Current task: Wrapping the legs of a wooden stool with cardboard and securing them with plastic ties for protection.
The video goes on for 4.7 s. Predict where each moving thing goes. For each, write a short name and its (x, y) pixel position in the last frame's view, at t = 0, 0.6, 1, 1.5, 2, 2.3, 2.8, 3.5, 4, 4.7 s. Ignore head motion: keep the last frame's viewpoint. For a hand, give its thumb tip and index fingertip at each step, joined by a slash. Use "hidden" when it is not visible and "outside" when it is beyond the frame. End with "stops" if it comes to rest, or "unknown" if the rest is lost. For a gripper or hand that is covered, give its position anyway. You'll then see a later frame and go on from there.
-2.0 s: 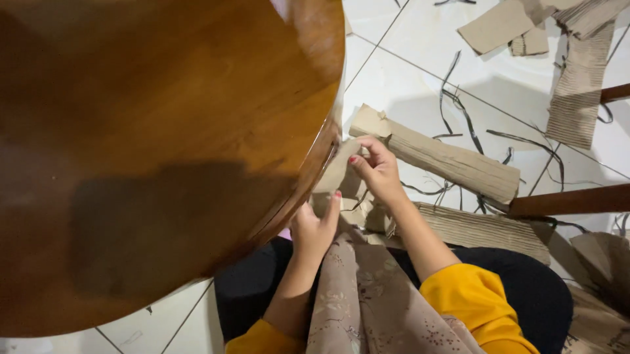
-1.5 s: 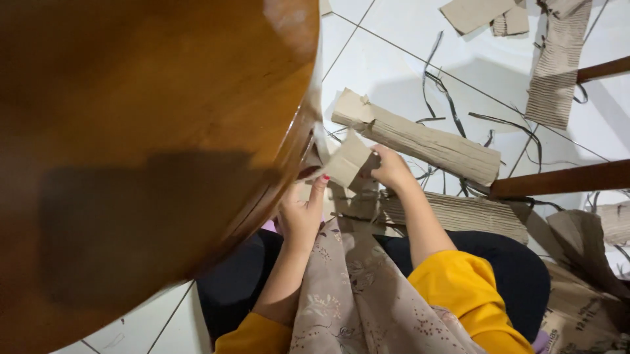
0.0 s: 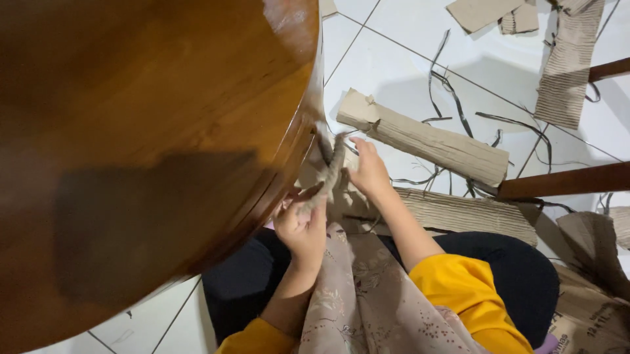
round wooden stool: (143, 152) (86, 147) (27, 194) outside (9, 184) (96, 96) (171, 112) (182, 125) stops
brown cardboard sheet: (333, 172) (324, 152) (322, 150) (324, 172) (326, 162) (326, 158) (327, 161) (331, 164) (331, 161) (328, 166)
left hand: (322, 197)/(315, 198) (298, 271)/(300, 276) (268, 239)/(178, 261) (234, 249)/(106, 288) (235, 220)/(97, 245) (299, 200)/(219, 209) (341, 176)/(322, 162) (357, 169)/(341, 141) (349, 174)/(328, 143) (297, 190)/(286, 165)
right hand: (346, 170)/(351, 139) (310, 171)/(321, 135) (307, 175)/(327, 146) (305, 190)/(329, 161) (303, 175)/(333, 149) (311, 181)/(338, 153) (382, 170)/(376, 140) (417, 125)/(396, 151) (342, 167)/(355, 154) (315, 168)/(348, 137)

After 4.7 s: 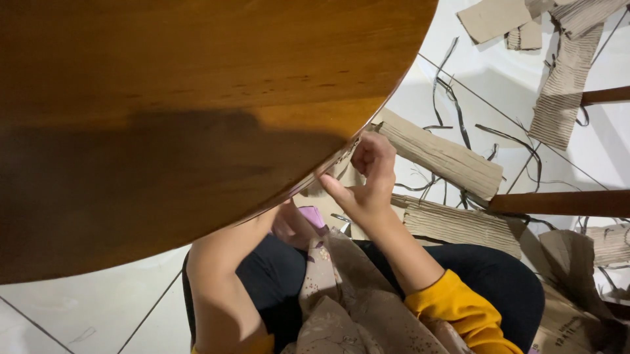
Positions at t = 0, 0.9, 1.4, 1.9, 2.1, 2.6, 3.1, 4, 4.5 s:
black plastic tie: (349, 149) (356, 157) (356, 165) (355, 167) (351, 174) (354, 185) hidden hidden (401, 168)
left hand: (302, 192)/(290, 163) (352, 180)/(364, 180) (347, 168)/(366, 172) (361, 175)/(369, 176) (351, 182)/(362, 183) (346, 182)/(346, 178) (358, 207)/(347, 193) (356, 225)/(363, 217) (387, 212)/(382, 216)
right hand: (322, 169)/(361, 139) (459, 153)/(420, 127) (420, 187)/(396, 166) (355, 172)/(358, 162) (346, 170)/(348, 168) (359, 177)/(352, 187) (405, 188)/(404, 183) (352, 231)/(354, 227) (394, 177)/(395, 177)

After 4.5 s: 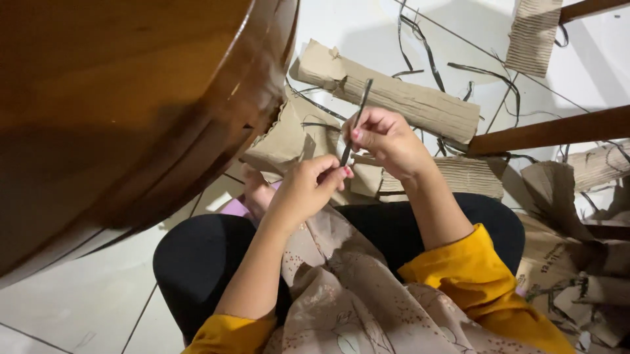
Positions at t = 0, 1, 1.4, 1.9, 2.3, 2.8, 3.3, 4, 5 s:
brown cardboard sheet: (278, 143) (278, 143) (278, 143) (284, 145) (289, 136) (280, 134) (276, 139) (283, 157) (277, 136)
black plastic tie: (356, 123) (377, 145) (344, 174) (322, 119) (350, 83) (359, 81) (301, 102) hidden hidden
left hand: (347, 173)/(343, 178) (334, 176)/(344, 177) (328, 167)/(339, 164) (295, 158)/(261, 135) (296, 139)/(261, 126) (293, 145)/(270, 137) (281, 144)/(263, 135) (258, 133)/(241, 118) (234, 162)/(214, 150)
right hand: (350, 134)/(353, 134) (388, 143)/(396, 162) (351, 173)/(355, 192) (386, 103)/(391, 100) (415, 94)/(423, 104) (398, 113)/(407, 127) (308, 109)/(310, 107) (269, 82)/(288, 110) (272, 123)/(288, 89)

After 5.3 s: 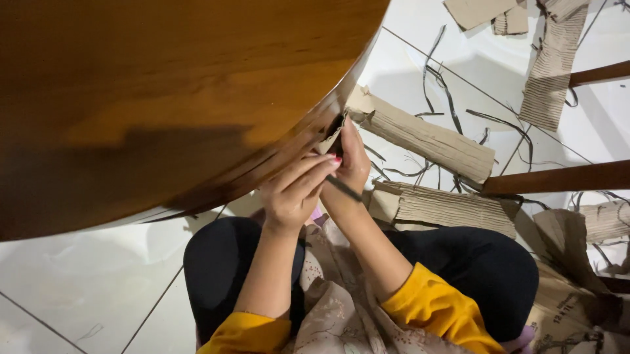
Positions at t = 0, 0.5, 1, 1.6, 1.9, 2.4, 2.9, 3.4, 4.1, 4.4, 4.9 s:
brown cardboard sheet: (332, 141) (312, 148) stops
black plastic tie: (340, 184) (345, 170) (357, 158) (332, 157) (334, 154) (341, 158) (328, 166) (334, 149) (327, 161) (331, 165) (335, 147)
left hand: (331, 167)/(343, 162) (334, 151)/(334, 162) (333, 155)/(345, 147) (322, 160)/(339, 162) (325, 163)/(338, 174) (317, 159)/(332, 174) (306, 177)/(298, 171) (309, 159)/(308, 150) (336, 164)/(325, 159) (324, 158)/(323, 161) (319, 144)/(318, 161)
right hand: (310, 143)/(343, 111) (350, 156)/(349, 149) (343, 176)/(341, 187) (338, 155)/(335, 162) (322, 156)/(326, 156) (319, 174)/(331, 167) (336, 184)/(335, 186) (343, 182)/(359, 176) (341, 182)/(350, 181) (332, 210)/(335, 213) (347, 154)/(352, 161)

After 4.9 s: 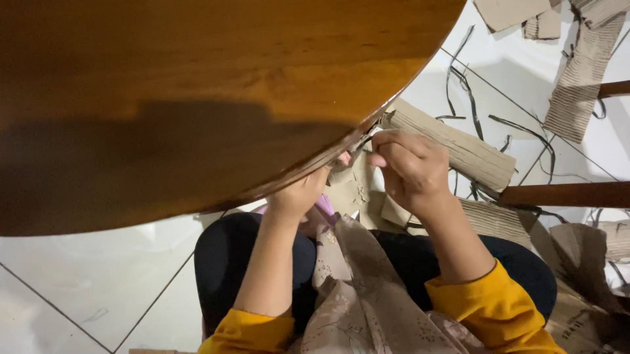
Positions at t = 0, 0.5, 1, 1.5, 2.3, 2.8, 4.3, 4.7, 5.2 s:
black plastic tie: (360, 145) (359, 158) (367, 134) (357, 153) (350, 153) stops
left hand: (344, 141)/(342, 159) (363, 182)/(354, 144) (351, 154)/(358, 154) (351, 146)/(346, 146) (340, 152)/(329, 138) (346, 163)/(343, 161) (339, 166)/(324, 162) (336, 158)/(302, 142) (385, 213)/(369, 211)
right hand: (374, 154)/(377, 161) (331, 219)/(331, 219) (390, 150)/(405, 138) (368, 174)/(364, 173) (362, 167)/(351, 165) (364, 156)/(350, 158) (347, 163)/(354, 161) (370, 143)/(396, 150) (416, 228)/(419, 218)

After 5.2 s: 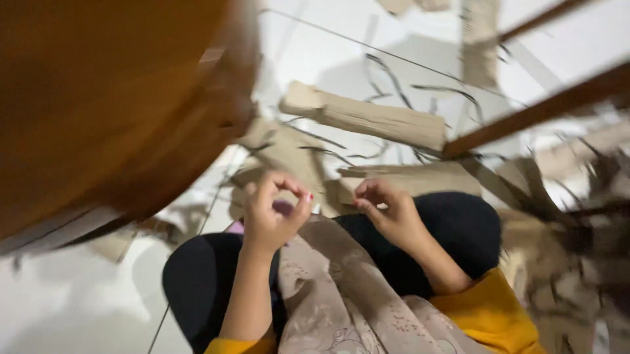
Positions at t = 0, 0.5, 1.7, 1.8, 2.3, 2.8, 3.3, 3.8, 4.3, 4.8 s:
long black plastic tie: hidden hidden (461, 175) (476, 172) (438, 141) (319, 105) (307, 189) (301, 189) (294, 181) (297, 171)
left hand: (312, 192)/(297, 194) (478, 265)/(479, 257) (499, 232)/(501, 232) (498, 237)/(497, 234) (392, 227)/(401, 219) (256, 181)/(244, 178) (255, 168)/(247, 167) (291, 185)/(285, 186) (297, 187)/(293, 187) (292, 189)/(285, 177)
right hand: (357, 200)/(357, 191) (496, 255)/(493, 252) (477, 184)/(475, 180) (492, 185)/(492, 180) (481, 158)/(474, 150) (335, 120)/(333, 114) (279, 130)/(277, 128) (314, 183)/(313, 179) (301, 208)/(302, 203) (293, 183)/(298, 181)

